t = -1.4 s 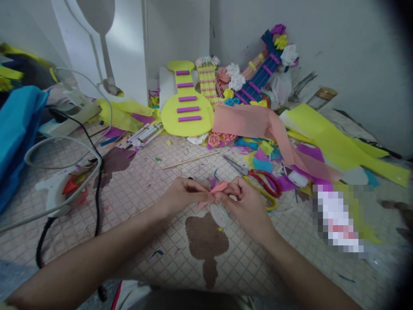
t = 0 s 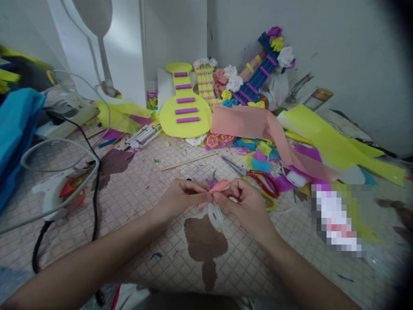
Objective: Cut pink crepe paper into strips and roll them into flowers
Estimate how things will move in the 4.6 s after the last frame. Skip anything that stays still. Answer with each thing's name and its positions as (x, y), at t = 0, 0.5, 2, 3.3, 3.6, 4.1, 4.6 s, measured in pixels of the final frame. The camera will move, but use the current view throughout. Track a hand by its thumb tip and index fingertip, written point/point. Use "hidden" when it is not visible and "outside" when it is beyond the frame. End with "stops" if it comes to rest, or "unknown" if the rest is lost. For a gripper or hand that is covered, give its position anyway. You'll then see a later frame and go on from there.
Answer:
small pink crepe paper strip: (217, 189) (216, 189) (215, 191) (220, 180) (223, 177) (227, 175) (228, 175)
small clear tape roll: (216, 216) (215, 215) (216, 214) (224, 199) hidden hidden hidden
left hand: (212, 197)/(211, 201) (212, 197)/(211, 201) (214, 201)/(211, 204) (222, 183)/(215, 190) (225, 181)/(219, 189) (228, 177)/(220, 189) (230, 177)/(221, 189)
right hand: (217, 194)/(240, 198) (218, 193)/(240, 199) (217, 195)/(237, 202) (230, 199)/(223, 183) (231, 193)/(228, 192) (230, 180)/(234, 187) (232, 180)/(234, 188)

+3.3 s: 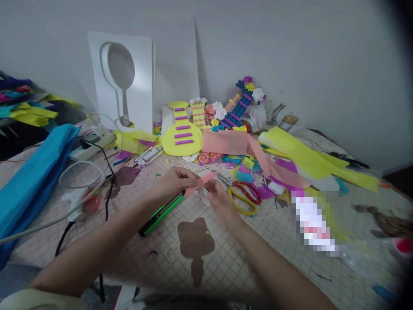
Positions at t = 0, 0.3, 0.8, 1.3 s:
right hand: (207, 195)/(204, 186) (209, 192)/(208, 193) (210, 184)/(215, 190) (211, 183)/(214, 191)

